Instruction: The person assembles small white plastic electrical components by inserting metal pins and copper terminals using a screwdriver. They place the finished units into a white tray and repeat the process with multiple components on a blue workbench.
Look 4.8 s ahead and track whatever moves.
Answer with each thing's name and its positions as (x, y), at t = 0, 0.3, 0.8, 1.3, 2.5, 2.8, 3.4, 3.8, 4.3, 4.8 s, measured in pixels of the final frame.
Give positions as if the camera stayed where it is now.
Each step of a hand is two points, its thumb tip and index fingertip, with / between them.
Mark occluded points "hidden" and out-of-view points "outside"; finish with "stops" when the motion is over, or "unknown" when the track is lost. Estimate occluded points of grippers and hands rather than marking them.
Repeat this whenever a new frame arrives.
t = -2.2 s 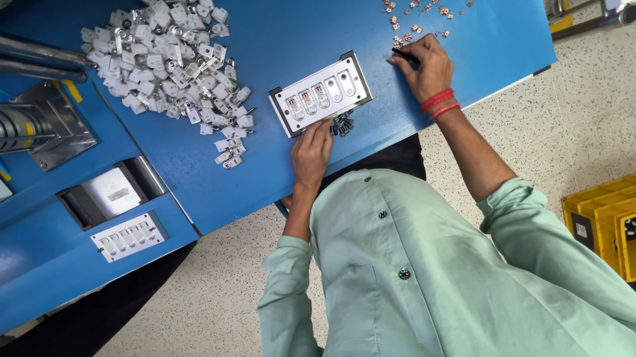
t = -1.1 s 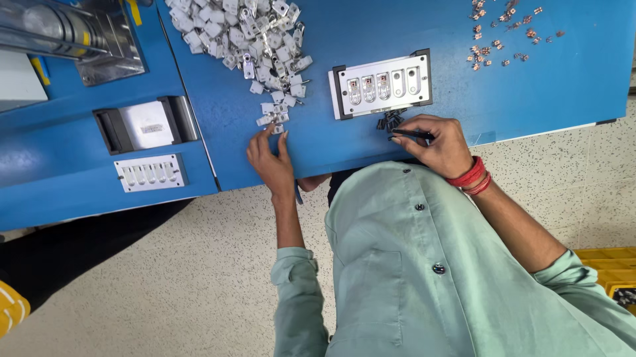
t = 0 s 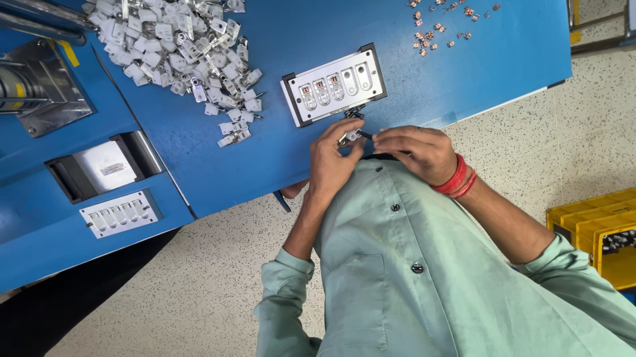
black tweezers: (372, 138) (392, 119) (451, 77) (428, 71) (428, 82) (420, 91) (379, 136) (373, 143) (376, 141) (392, 129)
white plastic component: (349, 138) (352, 98) (351, 82) stops
white plastic component: (227, 141) (227, 141) (227, 141) (227, 141) (227, 141) (227, 141) (227, 141) (232, 139) (314, 138) (357, 139)
small dark metal pin: hidden hidden hidden hidden (319, 143) (339, 129) (357, 143) (356, 148) (352, 147) hidden
left hand: (361, 142)/(361, 120) (356, 106)/(349, 86) (357, 130)/(353, 119) (345, 128)/(342, 120) (325, 146)/(323, 139) (335, 140)/(335, 129) (358, 149)/(358, 132) (239, 147)/(221, 140) (323, 136)/(315, 128) (371, 153)/(366, 121)
right hand: (380, 153)/(378, 145) (400, 135)/(401, 125) (437, 74)/(436, 71) (408, 66)/(414, 67) (400, 80)/(405, 76) (400, 93)/(405, 96) (362, 157)/(357, 137) (362, 155)/(355, 142) (359, 154)/(356, 142) (367, 142)/(373, 133)

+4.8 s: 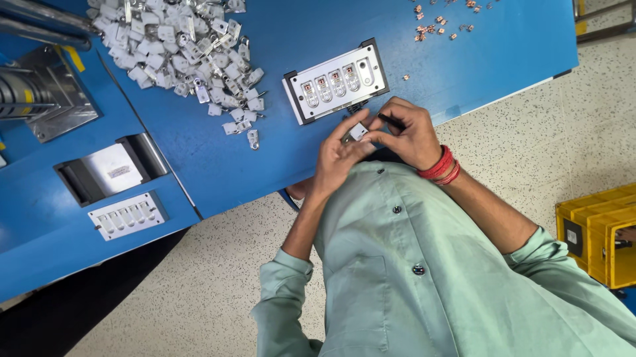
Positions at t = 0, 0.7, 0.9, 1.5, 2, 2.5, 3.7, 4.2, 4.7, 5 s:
black tweezers: (392, 122) (374, 139) (384, 141) (366, 57) (375, 82) (400, 87) (405, 87) (435, 77) (439, 83) (425, 77)
white five-slot tray: (336, 83) (336, 83) (336, 83) (331, 88) (317, 105) (170, 145) (93, 171) stops
white five-slot tray: (126, 216) (126, 216) (126, 216) (126, 216) (126, 216) (126, 216) (118, 214) (211, 227) (336, 80) (336, 82)
white plastic component: (351, 77) (351, 77) (351, 77) (351, 77) (336, 100) (190, 141) (104, 166) stops
white plastic component: (357, 133) (350, 140) (355, 133) (361, 76) (353, 96) (210, 136) (115, 162) stops
left hand: (371, 147)/(366, 115) (365, 140)/(365, 122) (370, 140)/(366, 114) (333, 115)/(333, 105) (316, 122)/(318, 108) (159, 158)/(163, 144) (123, 215)/(132, 218) (215, 228)/(207, 217) (327, 89)/(325, 77) (343, 120)/(332, 106)
right hand: (367, 136)/(373, 127) (378, 150)/(376, 141) (381, 145)/(380, 140) (353, 86)/(360, 48) (351, 108)/(359, 74) (373, 98)/(382, 78) (388, 92)/(390, 87) (431, 78)/(423, 81) (434, 82)/(428, 89) (403, 87)/(412, 67)

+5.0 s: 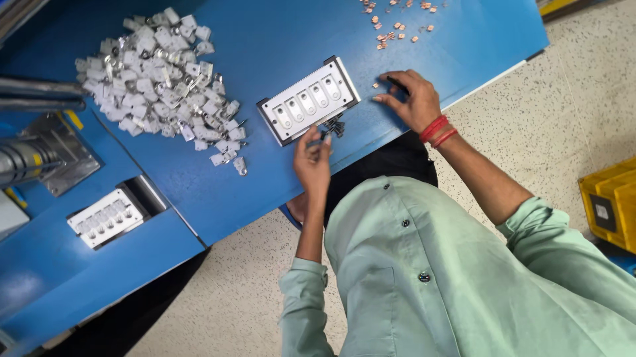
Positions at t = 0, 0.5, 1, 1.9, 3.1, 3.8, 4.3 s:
black tweezers: (397, 85) (387, 131) (349, 158) (361, 147) (386, 124) (426, 42) (354, 151)
white plastic component: (240, 166) (240, 166) (240, 166) (332, 159) (289, 116) stops
small copper terminal: (376, 85) (369, 136) hidden hidden hidden hidden hidden
small dark metal pin: hidden (330, 144) (342, 162) (341, 155) hidden hidden hidden
small dark metal pin: hidden hidden hidden hidden hidden (320, 146) (338, 156)
left hand: (327, 138)/(316, 126) (328, 149)/(323, 142) (339, 157)/(346, 156) (341, 157)/(333, 141) (296, 123)/(273, 104) (324, 151)/(321, 140) (335, 158)/(338, 155)
right hand: (378, 99)/(384, 78) (368, 139)/(365, 133) (348, 161)/(338, 154) (348, 155)/(343, 147) (386, 131)/(388, 122) (408, 48)/(419, 36) (341, 166)/(341, 152)

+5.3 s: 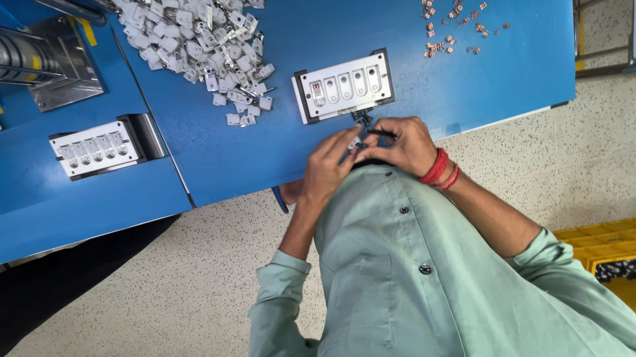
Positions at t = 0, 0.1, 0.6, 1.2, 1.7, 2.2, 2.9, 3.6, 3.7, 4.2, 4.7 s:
black tweezers: (383, 134) (384, 126) (384, 145) (393, 126) (492, 79) (429, 112) (385, 136) (399, 130) (392, 129) (403, 141) (388, 141)
white plastic component: (355, 144) (363, 144) (358, 138) (337, 88) (339, 79) stops
white plastic component: hidden hidden hidden hidden hidden hidden hidden (325, 122) (349, 126) (364, 134) (363, 135)
left hand: (358, 150)/(355, 128) (365, 154)/(364, 131) (363, 140)/(365, 121) (344, 97)/(333, 78) (372, 131)/(363, 120) (363, 135)/(366, 128) (355, 134)/(359, 132) (330, 121)/(319, 117) (354, 129)/(347, 112) (370, 137)/(374, 121) (368, 139)/(372, 121)
right hand: (362, 156)/(372, 140) (364, 151)/(377, 137) (399, 160)/(396, 154) (400, 142)/(403, 133) (475, 72)/(482, 63) (406, 115)/(409, 107) (372, 147)/(373, 132) (371, 153)/(380, 140) (367, 148)/(377, 137) (398, 144)/(395, 136) (401, 157)/(403, 154)

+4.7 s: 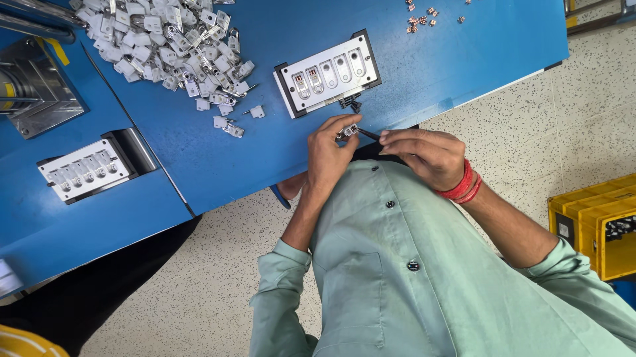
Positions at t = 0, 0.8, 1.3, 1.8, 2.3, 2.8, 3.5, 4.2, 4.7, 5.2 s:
black tweezers: (373, 136) (428, 104) (482, 39) (425, 100) (379, 130) (380, 124) (376, 123) (386, 111) (452, 83) (444, 16)
white plastic component: (347, 132) (330, 67) stops
white plastic component: (256, 112) (256, 112) (256, 112) (256, 112) (256, 112) (257, 110) (341, 132) (337, 81) (343, 64) (343, 64)
small dark metal pin: hidden hidden (349, 97) (359, 118) (363, 132) (361, 128) hidden hidden hidden hidden
left hand: (354, 133)/(357, 114) (337, 77)/(322, 51) (354, 109)/(353, 101) (351, 122)/(354, 114) (360, 133)/(358, 119) (269, 108)/(269, 97) (353, 130)/(351, 112) (348, 90)/(336, 73) (363, 97)/(358, 88) (357, 114)/(350, 107)
right hand: (388, 151)/(389, 148) (434, 107)/(440, 99) (464, 36)/(469, 29) (398, 101)/(402, 89) (366, 136)/(365, 125) (365, 134)/(365, 123) (380, 138)/(377, 129) (398, 125)/(398, 116) (437, 87)/(434, 82) (426, 17)/(433, 10)

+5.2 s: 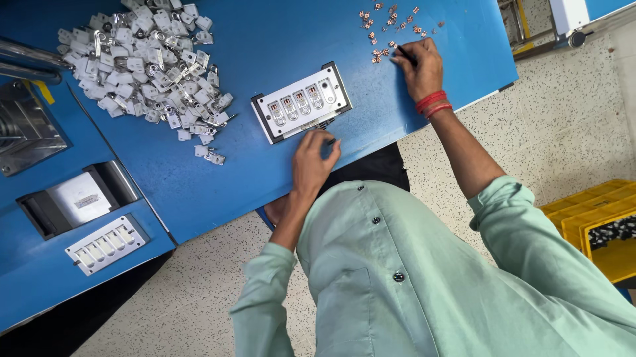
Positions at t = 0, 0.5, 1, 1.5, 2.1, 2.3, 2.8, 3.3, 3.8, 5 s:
black tweezers: (406, 55) (361, 150) (349, 160) (355, 161) (370, 150) (349, 163) (367, 146) (353, 84) (389, 106) (383, 116)
white five-slot tray: (302, 102) (302, 102) (302, 102) (302, 102) (302, 102) (302, 102) (302, 102) (307, 110) (192, 151) (54, 207)
white five-slot tray: (105, 244) (105, 244) (105, 244) (105, 244) (105, 244) (105, 244) (105, 244) (105, 244) (105, 244) (129, 233)
white plastic component: (276, 112) (276, 112) (276, 112) (276, 112) (276, 112) (276, 112) (276, 112) (282, 121) (154, 152) (26, 221)
white plastic component: (289, 107) (289, 107) (289, 107) (289, 107) (289, 107) (289, 107) (289, 107) (294, 115) (172, 152) (41, 213)
white plastic component: (302, 102) (302, 102) (302, 102) (302, 102) (302, 102) (302, 102) (302, 102) (307, 109) (191, 151) (55, 207)
white plastic component: (315, 96) (315, 96) (315, 96) (315, 96) (315, 96) (315, 96) (315, 96) (320, 103) (210, 150) (68, 200)
white plastic component: (215, 158) (215, 158) (215, 158) (244, 165) (325, 158) (325, 157) (338, 151) (334, 97) (228, 149) (83, 193)
left hand: (337, 144)/(330, 138) (337, 156)/(339, 147) (330, 160)/(327, 151) (253, 165)/(242, 163) (336, 157)/(331, 141) (334, 157)/(329, 141) (353, 167)/(334, 127) (309, 137)/(306, 124) (184, 174)/(187, 157) (148, 240)/(111, 220)
right hand: (391, 57)/(396, 50) (346, 159)/(346, 148) (339, 176)/(340, 162) (343, 181)/(347, 168) (355, 158)/(354, 150) (360, 174)/(360, 169) (353, 153)/(350, 139) (332, 108)/(337, 77) (380, 105)/(384, 104) (376, 116)/(377, 117)

